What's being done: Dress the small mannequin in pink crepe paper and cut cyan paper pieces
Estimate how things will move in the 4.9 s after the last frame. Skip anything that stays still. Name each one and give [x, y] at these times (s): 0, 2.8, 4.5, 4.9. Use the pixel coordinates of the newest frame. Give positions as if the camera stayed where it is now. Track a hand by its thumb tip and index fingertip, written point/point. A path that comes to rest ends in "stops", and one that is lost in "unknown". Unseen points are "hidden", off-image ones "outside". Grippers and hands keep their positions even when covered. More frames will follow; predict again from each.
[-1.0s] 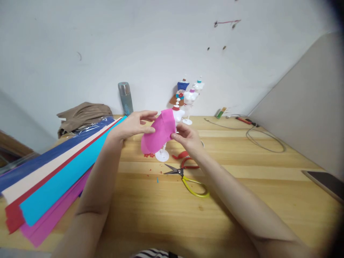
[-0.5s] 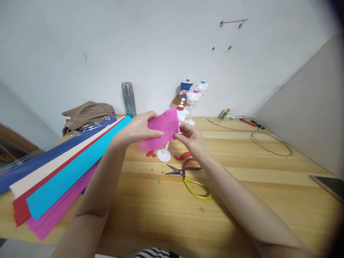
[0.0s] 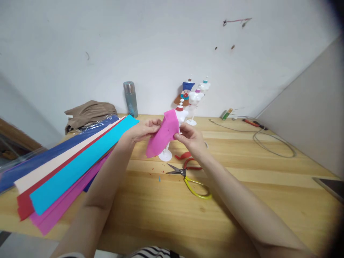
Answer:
pink crepe paper piece: [164, 133] [170, 129] [230, 138] [195, 127]
small white mannequin with red collar: [180, 122] hidden [214, 138] [191, 134]
left hand: [164, 129]/[163, 129] [173, 127]/[172, 130] [163, 112]/[161, 118] [165, 115]/[163, 119]

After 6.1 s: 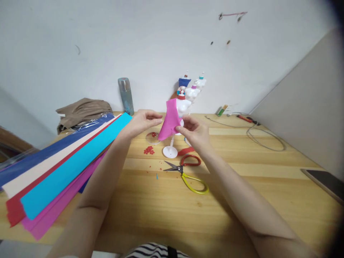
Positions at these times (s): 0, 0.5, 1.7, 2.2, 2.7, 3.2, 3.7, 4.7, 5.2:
pink crepe paper piece: [170, 120] [170, 121] [180, 117] [181, 116] [177, 119] [172, 120] [171, 122] [165, 129] [170, 131]
small white mannequin with red collar: [181, 119] [179, 120] [177, 130] [180, 128] [181, 127] [181, 120] [180, 119] [179, 122] [180, 122]
left hand: [163, 124]/[163, 122] [168, 126]/[164, 129] [161, 119]/[158, 125] [167, 123]/[163, 131] [163, 118]/[161, 127] [170, 125]/[170, 128] [170, 128]/[173, 122] [159, 112]/[162, 107] [164, 115]/[165, 116]
right hand: [174, 127]/[177, 120] [172, 129]/[175, 121] [182, 123]/[182, 122] [184, 121]/[186, 120] [183, 119]/[182, 120] [174, 129]/[182, 123] [175, 127]/[177, 124] [169, 132]/[171, 127] [169, 134]/[169, 129]

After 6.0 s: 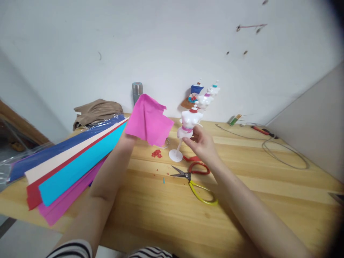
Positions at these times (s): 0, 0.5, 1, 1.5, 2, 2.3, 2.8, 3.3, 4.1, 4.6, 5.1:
pink crepe paper piece: hidden hidden [190, 142] [181, 150] [175, 158] [180, 158] [181, 159] [155, 133] [153, 145] [163, 174] [165, 187]
scissors with yellow and red handles: [192, 179] [192, 179] [192, 179] [192, 179] [192, 179] [192, 179] [192, 179] [192, 182] [209, 178] [195, 172] [193, 175]
right hand: [181, 137]/[182, 126] [197, 140]/[197, 127] [199, 135]/[199, 133] [197, 138]/[195, 138] [193, 136]/[192, 132] [196, 135]/[197, 140] [194, 135]/[195, 138] [198, 184]/[190, 178] [206, 189]/[197, 167] [182, 172]/[186, 165] [177, 177]/[188, 168]

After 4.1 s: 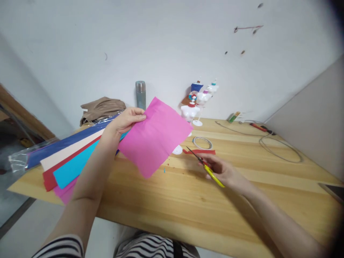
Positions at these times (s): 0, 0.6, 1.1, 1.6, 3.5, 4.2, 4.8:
pink crepe paper piece: [155, 136] [164, 163] [166, 174] [165, 174] stops
scissors with yellow and red handles: [206, 166] [192, 160] [190, 163] [216, 164] [201, 163] [202, 166] [201, 166]
right hand: [202, 175]/[195, 158] [181, 160]/[186, 155] [176, 165]/[187, 158] [208, 171]/[198, 157] [196, 173]/[187, 162] [196, 175]/[185, 165] [195, 176]/[185, 166]

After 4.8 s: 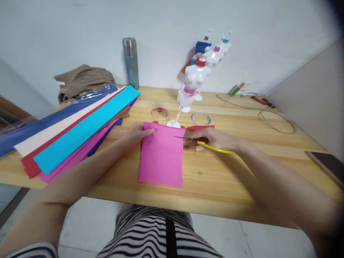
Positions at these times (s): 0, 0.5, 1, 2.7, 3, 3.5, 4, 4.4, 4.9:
pink crepe paper piece: [161, 155] [162, 153] [162, 154] [165, 150] [171, 151] [173, 147] [171, 148] stops
scissors with yellow and red handles: [201, 142] [201, 142] [200, 142] [200, 144] [206, 151] stops
left hand: [158, 131]/[157, 133] [158, 129]/[157, 131] [158, 129]/[156, 133] [160, 128]/[157, 130] [164, 128]/[162, 128] [163, 135]/[160, 135] [157, 129]/[159, 124] [157, 134]/[158, 131] [158, 134]/[160, 132]

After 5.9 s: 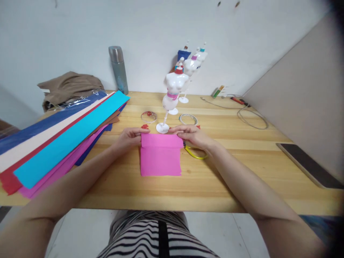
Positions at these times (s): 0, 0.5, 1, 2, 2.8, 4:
pink crepe paper piece: [161, 154] [160, 153] [163, 152] [163, 150] [160, 145] [153, 144]
left hand: [147, 138]/[149, 133] [146, 136]/[147, 131] [145, 138]/[147, 134] [149, 134]/[148, 125] [150, 136]/[150, 136] [145, 132]/[146, 133]

